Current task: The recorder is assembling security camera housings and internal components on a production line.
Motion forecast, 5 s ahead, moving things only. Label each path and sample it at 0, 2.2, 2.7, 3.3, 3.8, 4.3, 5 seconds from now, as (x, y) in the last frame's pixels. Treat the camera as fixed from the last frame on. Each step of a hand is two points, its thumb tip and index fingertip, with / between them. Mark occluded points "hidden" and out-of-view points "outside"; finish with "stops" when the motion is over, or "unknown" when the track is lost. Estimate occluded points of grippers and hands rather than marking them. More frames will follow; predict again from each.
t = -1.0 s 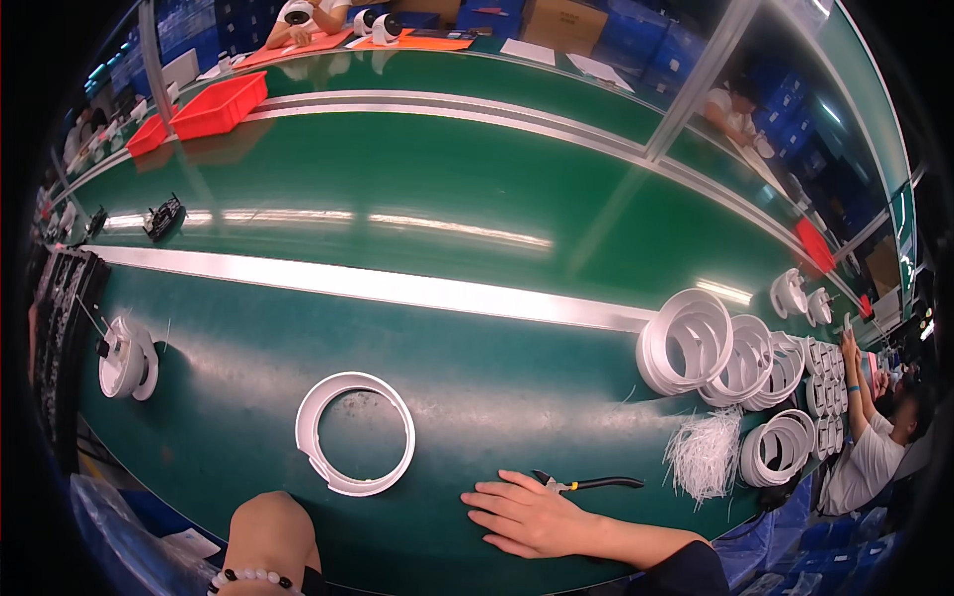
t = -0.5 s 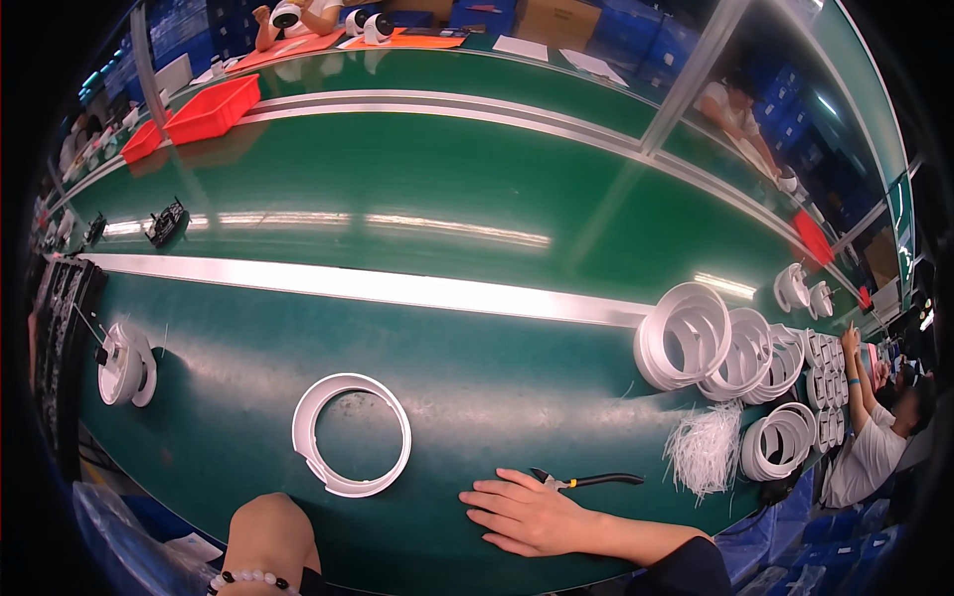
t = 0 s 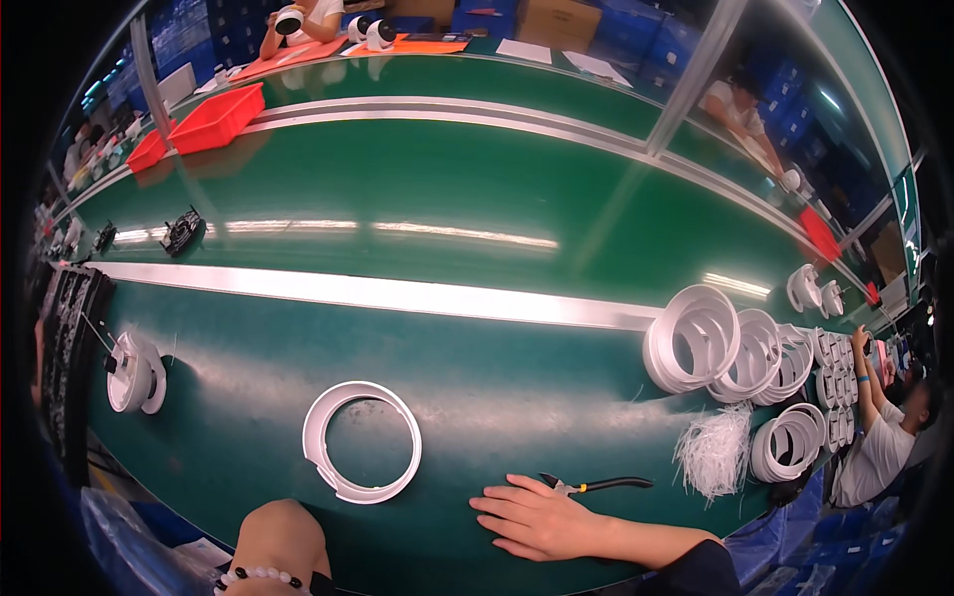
white plastic housing ring: (362, 441) (362, 441) (362, 441) (362, 441) (362, 441) (362, 441) (407, 423)
black disc with circuit board: (182, 232) (182, 232) (182, 232) (182, 232) (182, 232) (182, 232) (323, 245)

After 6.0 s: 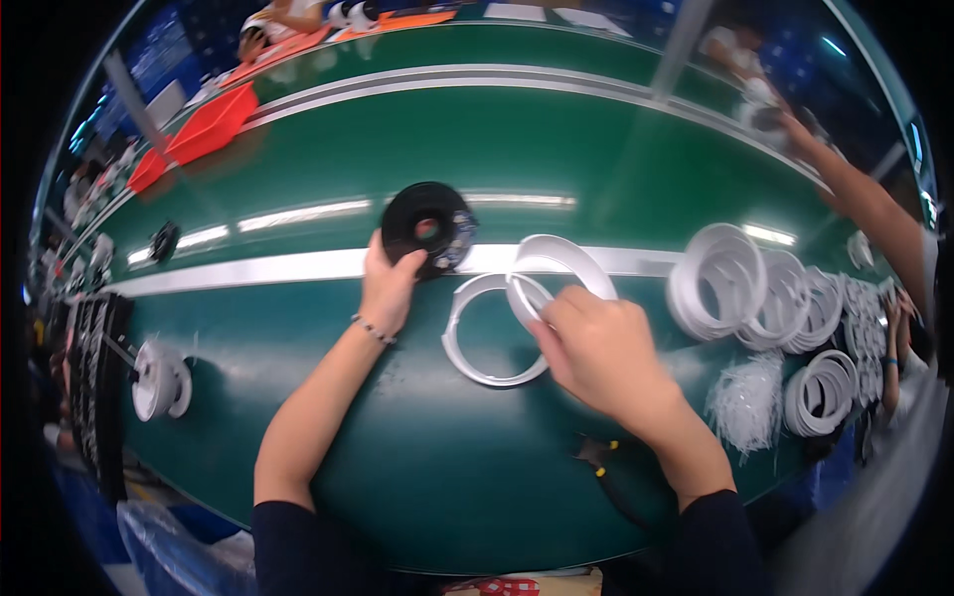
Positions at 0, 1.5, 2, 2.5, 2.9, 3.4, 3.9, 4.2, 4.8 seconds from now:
white plastic housing ring: (562, 286) (547, 196) (515, 227) (495, 242) (502, 258) (498, 250) (488, 260) (523, 237) (498, 260)
black disc with circuit board: (428, 229) (476, 209) (473, 245) (474, 248) (488, 260) (479, 255) (480, 257) (482, 259) (495, 259)
left hand: (424, 250)/(412, 223) (487, 250)/(478, 192) (412, 191)/(492, 190) (417, 204)/(493, 193) (433, 210)/(511, 205) (421, 214)/(498, 204) (422, 224)/(494, 207) (422, 221)/(498, 207) (426, 218)/(506, 210)
right hand: (542, 329)/(560, 330) (539, 218)/(590, 159) (499, 303)/(567, 151) (469, 322)/(552, 168) (503, 361)/(532, 172) (471, 323)/(543, 179) (474, 336)/(540, 187) (497, 310)/(570, 175) (473, 337)/(544, 188)

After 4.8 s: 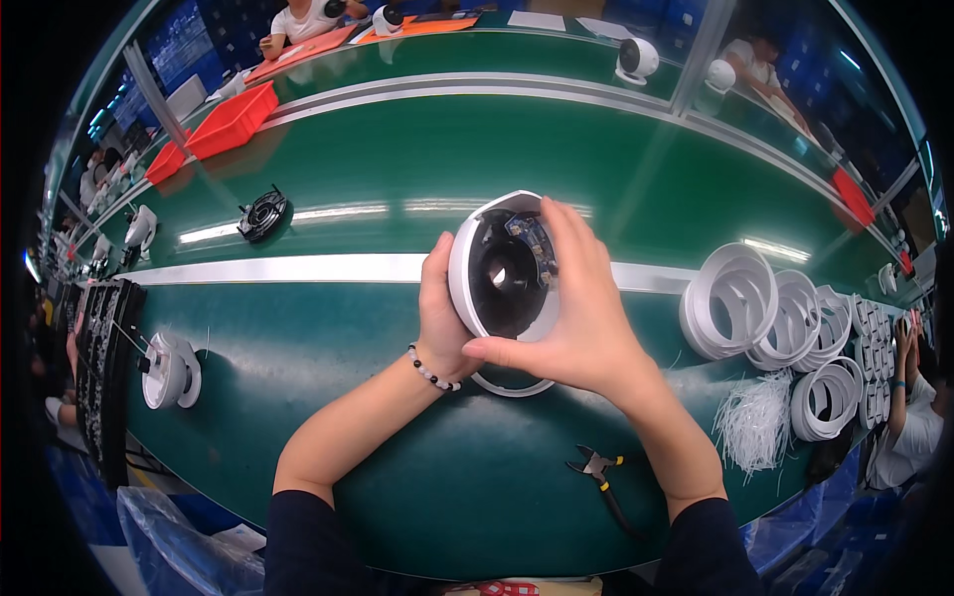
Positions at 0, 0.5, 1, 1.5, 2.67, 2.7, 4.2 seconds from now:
white plastic housing ring: (508, 274) (509, 275) (503, 271) (484, 199) (529, 209) stops
white plastic housing ring: (513, 375) (513, 375) (513, 375) (513, 375) (520, 318) (523, 320) (519, 344)
black disc with circuit board: (504, 274) (504, 277) (501, 271) (483, 201) (528, 212) stops
black disc with circuit board: (264, 216) (264, 216) (264, 216) (264, 216) (466, 330) (473, 335) (516, 348)
left hand: (438, 228)/(518, 223) (435, 214)/(529, 224) (450, 238)/(514, 225) (441, 170)/(460, 182) (479, 334)/(469, 289) (484, 342)/(477, 293) (460, 369)/(507, 328)
right hand: (480, 348)/(557, 202) (478, 347)/(560, 207) (471, 337)/(560, 206) (483, 410)/(476, 306) (514, 365)/(576, 261) (513, 368)/(576, 264) (498, 413)/(559, 282)

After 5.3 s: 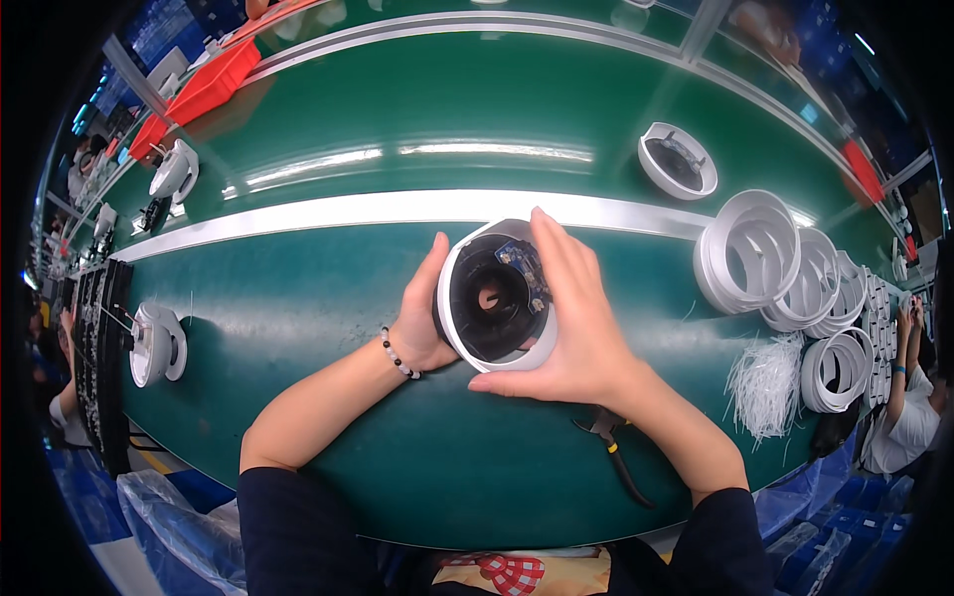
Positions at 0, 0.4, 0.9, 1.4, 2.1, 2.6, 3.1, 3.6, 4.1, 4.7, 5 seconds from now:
white plastic housing ring: (499, 297) (503, 300) (495, 307) (494, 294) (504, 299) (546, 314) (544, 327) (524, 331) (515, 280) (591, 298) (597, 340)
black disc with circuit board: (490, 297) (494, 299) (493, 303) (492, 297) (507, 302) (512, 316) (520, 328) (497, 332) (507, 280) (574, 300) (598, 311)
left hand: (435, 227)/(519, 241) (436, 231)/(522, 242) (445, 241)/(514, 244) (428, 226)/(524, 240) (458, 248)/(520, 248) (542, 375)/(555, 226) (539, 374)/(562, 237) (536, 378)/(553, 235) (471, 257)/(509, 236) (494, 281)/(500, 237) (522, 349)/(525, 302)
right hand: (489, 379)/(546, 215) (496, 385)/(536, 219) (494, 382)/(521, 229) (478, 371)/(538, 221) (491, 366)/(527, 229) (498, 353)/(598, 248) (501, 363)/(604, 266) (494, 354)/(600, 266) (591, 231)/(550, 227) (644, 241)/(577, 233) (637, 242)/(572, 253)

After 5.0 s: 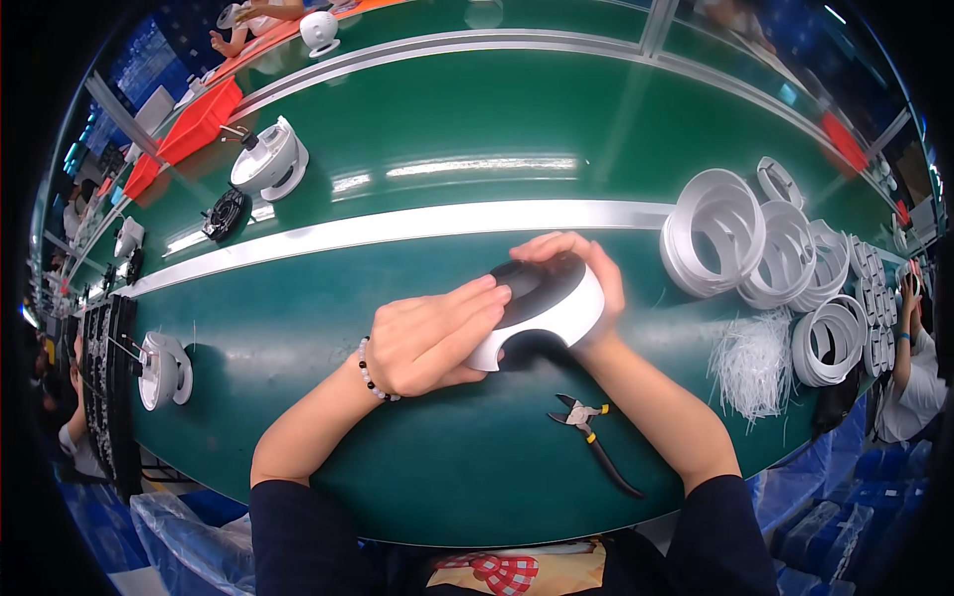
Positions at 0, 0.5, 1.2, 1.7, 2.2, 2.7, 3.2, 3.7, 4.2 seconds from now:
white plastic housing ring: (537, 313) (522, 197) (480, 154) stops
black disc with circuit board: (534, 288) (524, 204) (480, 159) stops
white plastic housing ring: (720, 226) (720, 226) (725, 208) (498, 341) (448, 362) (433, 351) (436, 338) (424, 315) (424, 315)
black disc with circuit board: (225, 213) (225, 213) (225, 213) (260, 205) (279, 253) (345, 268) stops
white camera base with wires: (270, 161) (270, 161) (270, 161) (270, 161) (270, 161) (315, 150) (283, 168) (279, 223) (437, 128)
black and yellow cutting pliers: (596, 426) (596, 426) (596, 426) (596, 426) (596, 426) (596, 426) (596, 426) (596, 426) (581, 451)
left hand: (498, 345)/(495, 300) (457, 167)/(469, 179) (336, 161)/(341, 165) (252, 205)/(232, 207) (287, 246)/(279, 231) (307, 146)/(308, 152) (279, 192)/(262, 166) (248, 244)/(257, 212) (386, 132)/(399, 122)
right hand: (602, 238)/(541, 255) (576, 207)/(582, 175) (767, 179)/(772, 168) (504, 293)/(474, 285) (441, 352)/(426, 328) (424, 413)/(423, 398) (439, 402)/(433, 392) (478, 427)/(469, 320) (563, 485)/(573, 429)

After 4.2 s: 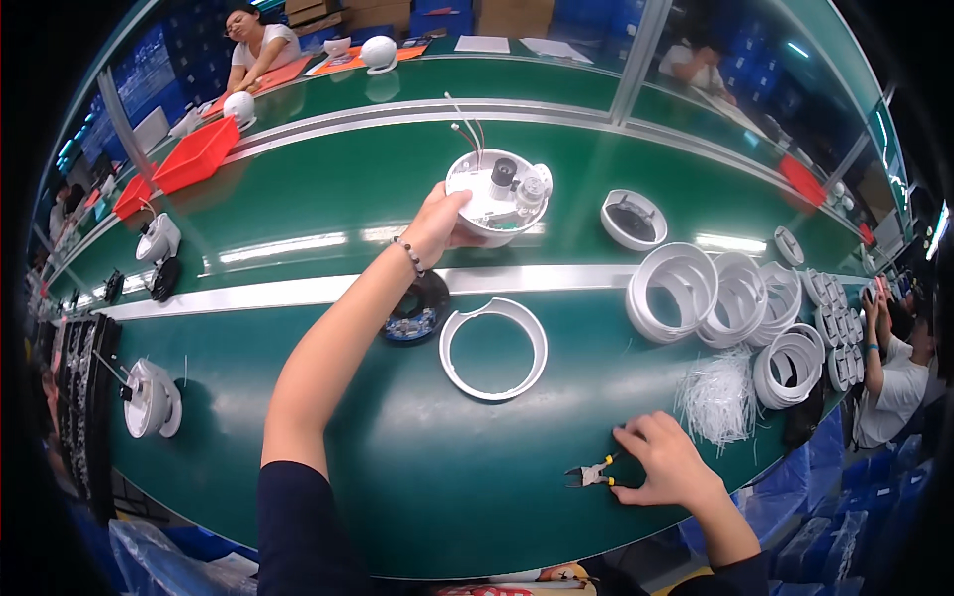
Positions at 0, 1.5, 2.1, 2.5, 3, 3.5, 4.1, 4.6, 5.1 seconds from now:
white plastic housing ring: (493, 349) (493, 349) (493, 349) (493, 349) (493, 349) (493, 349) (565, 283) (521, 294) (524, 288)
black disc with circuit board: (414, 308) (414, 308) (414, 308) (414, 308) (414, 308) (465, 297) (490, 280) (518, 278) (502, 289)
white camera base with wires: (496, 197) (557, 222) (582, 226) (606, 227) stops
black and yellow cutting pliers: (611, 472) (564, 158) (571, 182) (602, 191) (622, 243) (652, 345) stops
left hand: (469, 192)/(470, 186) (512, 184)/(507, 184) (539, 180)/(535, 180) (550, 178)/(545, 175) (584, 288)/(630, 246) (428, 294)/(406, 258) (461, 307)/(448, 284) (477, 288)/(495, 275) (453, 283)/(479, 272)
right hand: (622, 484)/(626, 434) (583, 157)/(569, 147) (598, 178)/(594, 171) (621, 184)/(615, 174) (693, 225)/(681, 178) (613, 411)/(614, 348) (548, 319)/(577, 262) (508, 347)/(539, 254) (510, 329)/(549, 257)

